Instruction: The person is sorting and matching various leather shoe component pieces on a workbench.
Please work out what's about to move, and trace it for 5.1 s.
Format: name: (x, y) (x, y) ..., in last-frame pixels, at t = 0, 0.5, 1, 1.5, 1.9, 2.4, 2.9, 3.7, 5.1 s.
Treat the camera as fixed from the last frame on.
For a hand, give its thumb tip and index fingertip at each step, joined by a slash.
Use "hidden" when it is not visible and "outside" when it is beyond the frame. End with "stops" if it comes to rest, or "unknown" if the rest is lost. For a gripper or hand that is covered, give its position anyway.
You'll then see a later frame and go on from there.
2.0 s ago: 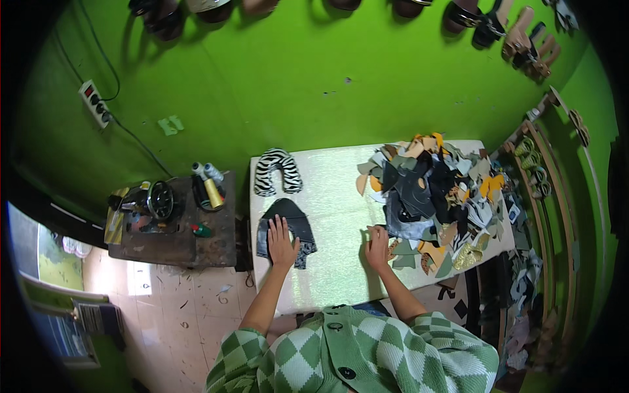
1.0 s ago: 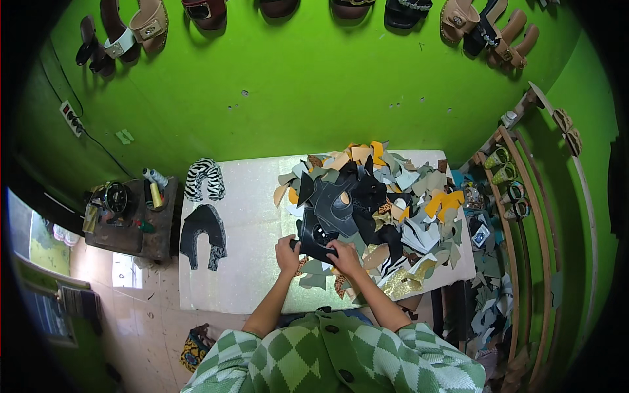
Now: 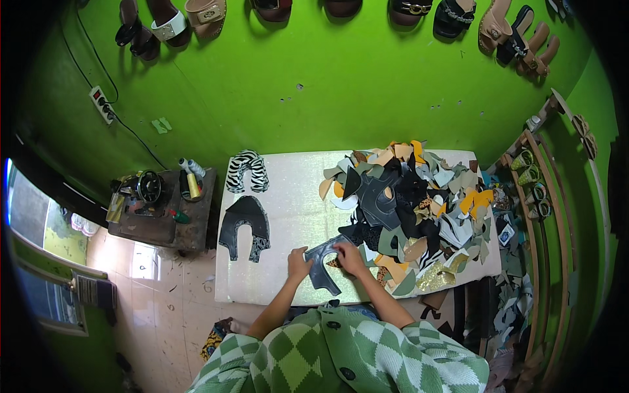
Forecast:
black leather toe cap: (352, 182) (352, 182) (354, 181) (318, 233) (318, 238) stops
left hand: (312, 261)/(306, 249) (303, 256)/(295, 245) (304, 261)/(298, 247) (301, 245)/(298, 237) (304, 245)/(302, 244) (302, 248)/(299, 248) (303, 249)/(299, 248) (312, 263)/(313, 249) (314, 265)/(315, 252)
right hand: (339, 253)/(335, 247) (343, 253)/(345, 245) (352, 195)/(356, 185) (324, 239)/(321, 225) (333, 245)/(334, 238) (335, 242)/(336, 239) (335, 244)/(337, 242) (331, 259)/(326, 248) (327, 265)/(323, 250)

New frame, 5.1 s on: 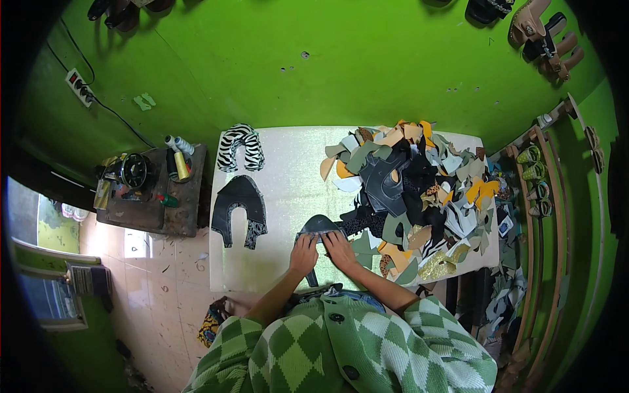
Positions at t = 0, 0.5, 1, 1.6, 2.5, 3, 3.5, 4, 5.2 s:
left hand: (315, 250)/(315, 236) (316, 252)/(316, 239) (318, 253)/(318, 237) (314, 250)/(314, 235) (317, 255)/(315, 236) (314, 253)/(313, 235) (314, 253)/(315, 236) (305, 233)/(300, 227) (303, 239)/(299, 239)
right hand: (328, 250)/(324, 235) (328, 252)/(324, 238) (328, 249)/(324, 239) (337, 246)/(332, 234) (350, 226)/(347, 217) (348, 232)/(345, 228) (334, 231)/(338, 229) stops

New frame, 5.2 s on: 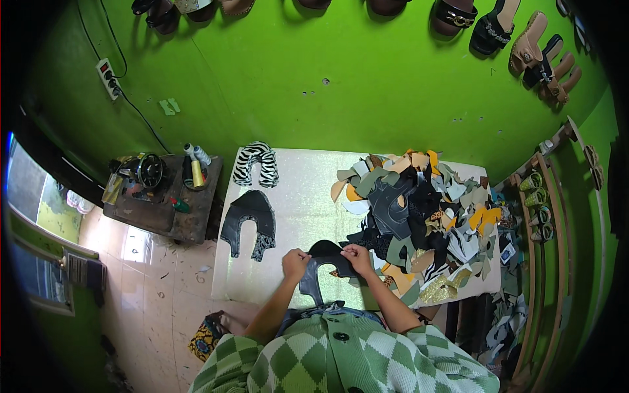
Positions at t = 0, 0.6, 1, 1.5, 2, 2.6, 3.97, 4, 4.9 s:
black U-shaped leather piece: (326, 261) (324, 263) (320, 265) (319, 262) (319, 261) (310, 235) (305, 171) stops
black leather toe cap: (325, 249) (324, 251) (326, 248) (324, 243) (325, 247) (314, 218) (308, 158) stops
left hand: (309, 257)/(305, 257) (309, 259)/(306, 253) (309, 258)/(306, 255) (308, 253)/(306, 249) (314, 253)/(310, 250) (305, 226)/(297, 220) (300, 168)/(293, 162) (300, 166)/(293, 160) (298, 176)/(300, 165)
right hand: (341, 254)/(343, 252) (340, 255)/(341, 252) (341, 253)/(343, 250) (337, 252)/(339, 249) (334, 253)/(339, 253) (323, 227)/(329, 229) (320, 171)/(327, 170) (319, 170)/(326, 168) (325, 178)/(322, 169)

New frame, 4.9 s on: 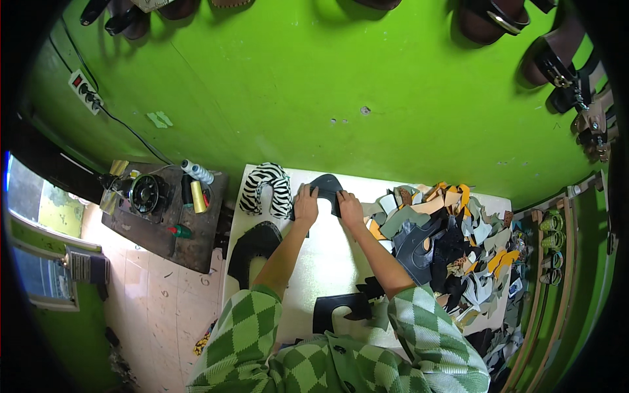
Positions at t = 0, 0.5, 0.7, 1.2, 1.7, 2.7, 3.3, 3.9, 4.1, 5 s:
left hand: (313, 200)/(315, 186) (310, 207)/(309, 191) (309, 205)/(308, 189) (310, 205)/(308, 189) (317, 205)/(311, 187) (321, 207)/(313, 188) (317, 205)/(312, 185) (240, 240)/(234, 233) (247, 238)/(241, 233) (248, 237)/(244, 233)
right hand: (343, 204)/(340, 193) (339, 211)/(346, 194) (338, 211)/(346, 194) (342, 209)/(343, 193) (344, 209)/(343, 192) (341, 209)/(338, 192) (345, 214)/(339, 200) (293, 246)/(296, 243) (287, 244)/(294, 241) (287, 242)/(291, 241)

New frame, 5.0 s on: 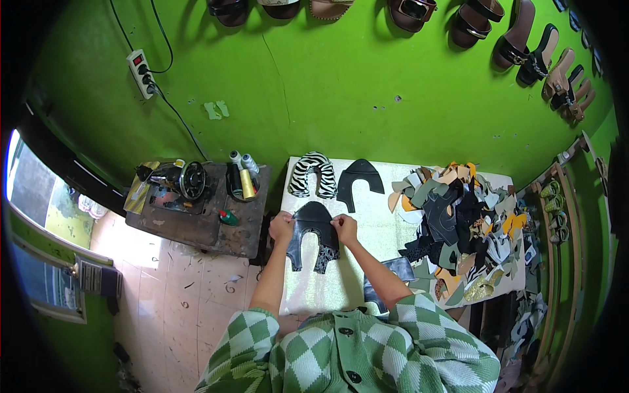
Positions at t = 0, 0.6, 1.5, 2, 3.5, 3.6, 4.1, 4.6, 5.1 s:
black leather upper with pointed toe: (313, 222) (356, 183) (360, 176) (359, 173) stops
left hand: (294, 222)/(289, 219) (336, 187)/(332, 185) (338, 179)/(339, 174) (352, 190)/(345, 179) (364, 279)/(361, 267) (365, 281)/(361, 267) (360, 281)/(358, 275) (357, 269)/(353, 265) (365, 267)/(363, 262)
right hand: (332, 222)/(335, 222) (375, 185)/(378, 185) (377, 180)/(377, 177) (370, 188)/(369, 176) (402, 273)/(401, 271) (406, 265)/(405, 260) (407, 257)/(406, 253) (423, 234)/(432, 218) (443, 218)/(457, 198)

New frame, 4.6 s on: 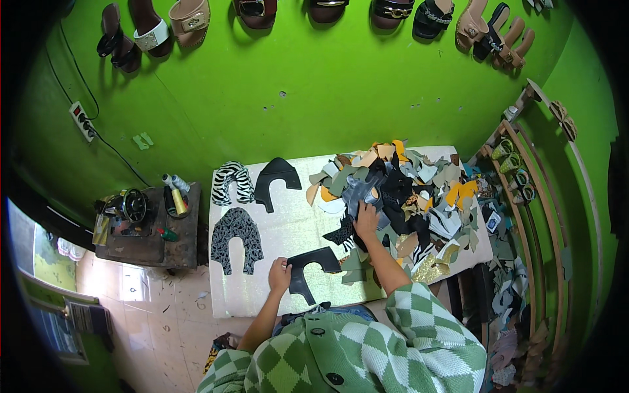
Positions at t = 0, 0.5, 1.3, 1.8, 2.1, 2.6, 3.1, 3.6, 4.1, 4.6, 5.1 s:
bunch of black leather cutouts: (363, 195) (364, 195) (382, 167) (390, 181) (345, 207) (341, 215) stops
black leather toe cap: hidden hidden hidden hidden hidden (383, 215) (335, 240) (311, 246) stops
left hand: (291, 266)/(286, 262) (299, 263)/(296, 258) (298, 265)/(296, 258) (309, 257)/(309, 249) (305, 260)/(306, 253) (300, 266)/(303, 258) (296, 252)/(297, 249) (297, 257)/(297, 255) (298, 260)/(293, 258) (297, 261)/(293, 259) (307, 276)/(306, 261)
right hand: (356, 221)/(362, 204) (369, 201)/(380, 178) (391, 185)/(393, 166) (386, 195)/(387, 177) (339, 229)/(335, 211) (386, 220)/(396, 204) (341, 249)/(347, 244) (325, 250)/(327, 246) (329, 253)/(333, 251) (330, 253)/(333, 250) (327, 273)/(322, 260)

